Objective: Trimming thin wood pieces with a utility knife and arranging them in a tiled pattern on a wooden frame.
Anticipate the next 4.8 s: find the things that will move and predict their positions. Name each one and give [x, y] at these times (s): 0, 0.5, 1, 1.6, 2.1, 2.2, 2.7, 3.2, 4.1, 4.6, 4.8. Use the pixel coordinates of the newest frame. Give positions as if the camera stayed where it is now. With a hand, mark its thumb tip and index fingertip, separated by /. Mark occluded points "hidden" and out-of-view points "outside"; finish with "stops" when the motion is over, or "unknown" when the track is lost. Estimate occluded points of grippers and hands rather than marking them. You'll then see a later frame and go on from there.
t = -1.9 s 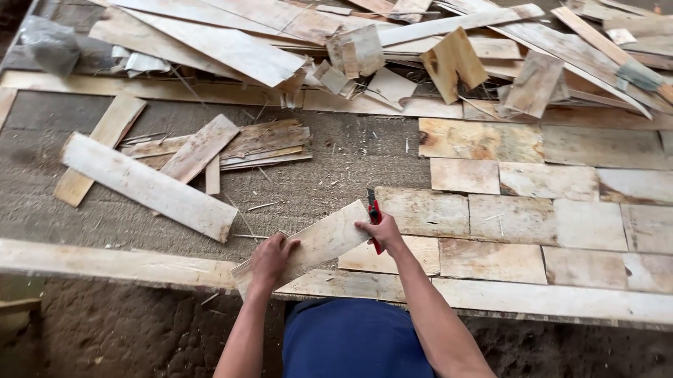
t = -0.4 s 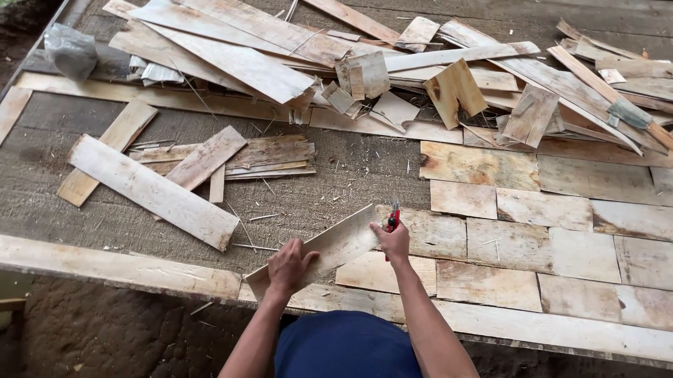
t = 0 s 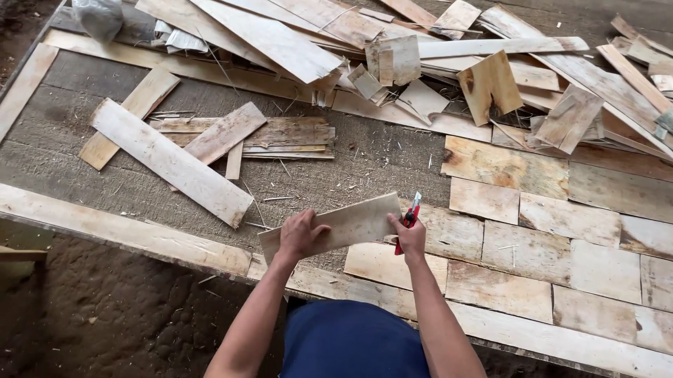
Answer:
pale rectangular wood veneer piece: [332, 228] [323, 212] [325, 199] stops
red utility knife: [408, 223] [403, 226] [397, 230] [351, 237] [322, 205] [320, 204] [313, 202] [319, 231] [336, 231] [337, 228] [338, 226]
left hand: [329, 230]/[314, 223] [321, 215]/[310, 209] [315, 211]/[307, 191] [307, 212]/[297, 194] [305, 211]/[296, 193] [305, 210]/[296, 193] [302, 209]/[294, 191] [303, 210]/[294, 191] [258, 186]/[259, 178] [246, 169]/[229, 161] [253, 160]/[238, 155]
right hand: [388, 217]/[399, 222] [393, 213]/[397, 220] [386, 224]/[388, 227] [340, 227]/[344, 236] [309, 203]/[321, 210] [307, 201]/[319, 207] [298, 202]/[310, 209] [307, 225]/[320, 233] [323, 221]/[333, 233] stops

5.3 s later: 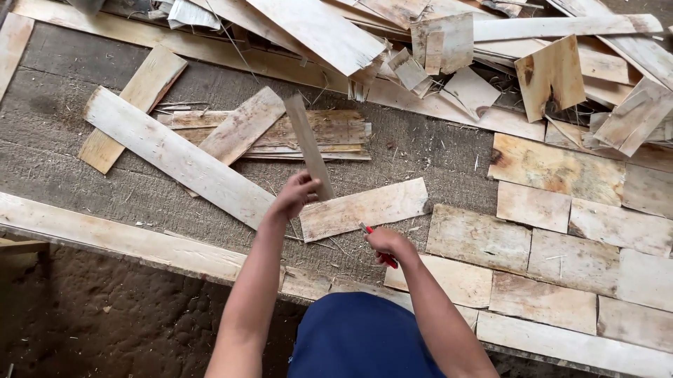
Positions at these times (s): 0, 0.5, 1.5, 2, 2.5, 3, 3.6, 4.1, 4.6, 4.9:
narrow wooden straightedge strip: [309, 148] [334, 195] [344, 244] [348, 222] stops
left hand: [323, 183]/[323, 173] [335, 227]/[328, 207] [324, 214]/[329, 199] [351, 229]/[345, 207] stops
right hand: [366, 237]/[373, 249] [364, 244]/[368, 251] [363, 263]/[367, 256] [355, 245]/[364, 242] [359, 243]/[363, 240] stops

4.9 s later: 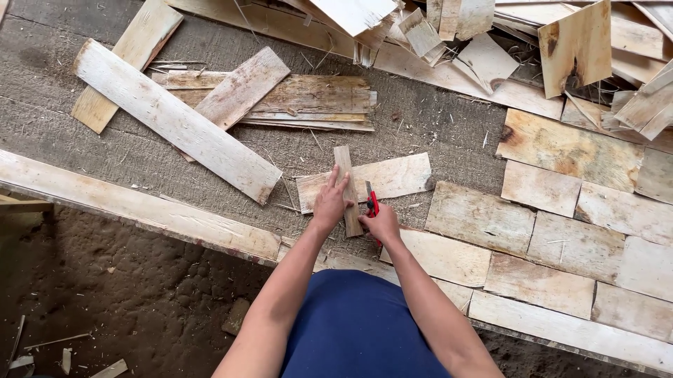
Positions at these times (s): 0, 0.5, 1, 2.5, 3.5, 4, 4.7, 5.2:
red utility knife: [373, 211] [371, 210] [369, 197] [364, 219] [361, 190] [360, 187] [360, 198] [366, 227]
right hand: [360, 218]/[366, 215] [358, 219]/[364, 217] [358, 195]/[364, 200] [354, 220]/[364, 225] [349, 190]/[360, 196] [348, 189]/[358, 193] [348, 203]/[360, 209] [354, 228]/[364, 233]

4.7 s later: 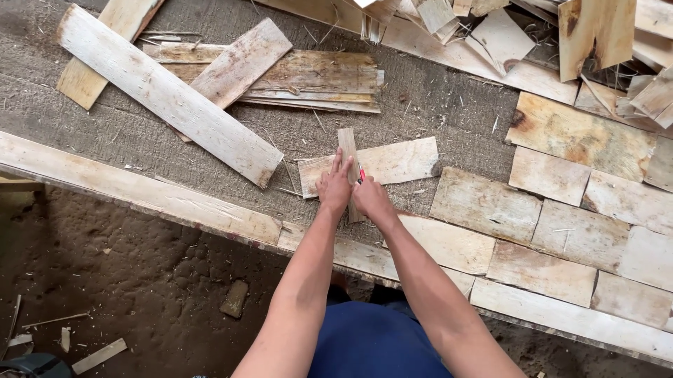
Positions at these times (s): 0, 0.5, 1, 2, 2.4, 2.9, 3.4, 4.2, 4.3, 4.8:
pale rectangular wood veneer piece: [368, 167] [368, 167] [368, 167] [368, 167] [368, 167] [368, 167] [368, 167] [370, 166] [368, 165] [365, 149]
red utility knife: [364, 183] [369, 212] [371, 188] [362, 169] [365, 185] [370, 209] [376, 225] [345, 221] stops
narrow wooden straightedge strip: [351, 175] [352, 173] [351, 175] [351, 175] [351, 174] [352, 173] [349, 175] [338, 128] stops
left hand: [354, 185]/[352, 161] [354, 188]/[352, 159] [353, 191]/[351, 161] [352, 182]/[351, 160] [352, 188]/[350, 161] [354, 188]/[352, 159] [356, 190]/[352, 161] [357, 197]/[350, 153] [354, 196]/[348, 153] [364, 187]/[344, 138]
right hand: [352, 187]/[362, 193] [357, 213]/[367, 218] [361, 189]/[371, 193] [344, 178]/[355, 181] [353, 189]/[364, 192] [358, 213]/[367, 217] [370, 220]/[370, 228] [349, 232]/[351, 216] [348, 233]/[350, 217] [352, 220]/[357, 215]

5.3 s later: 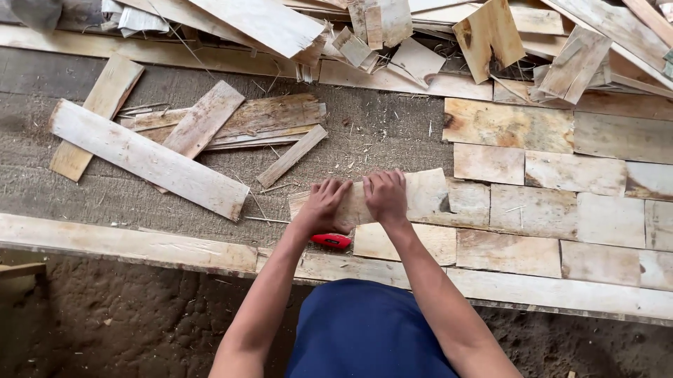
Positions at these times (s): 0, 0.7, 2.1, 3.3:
pale rectangular wood veneer piece: [369, 200] [381, 217] [368, 213] [344, 211]
left hand: [347, 232]/[351, 182] [379, 186]/[364, 207] [373, 182]/[358, 200] [314, 199]/[305, 202]
right hand: [362, 179]/[368, 180] [377, 184]/[385, 203] [380, 212]/[380, 203] [333, 183]/[346, 201]

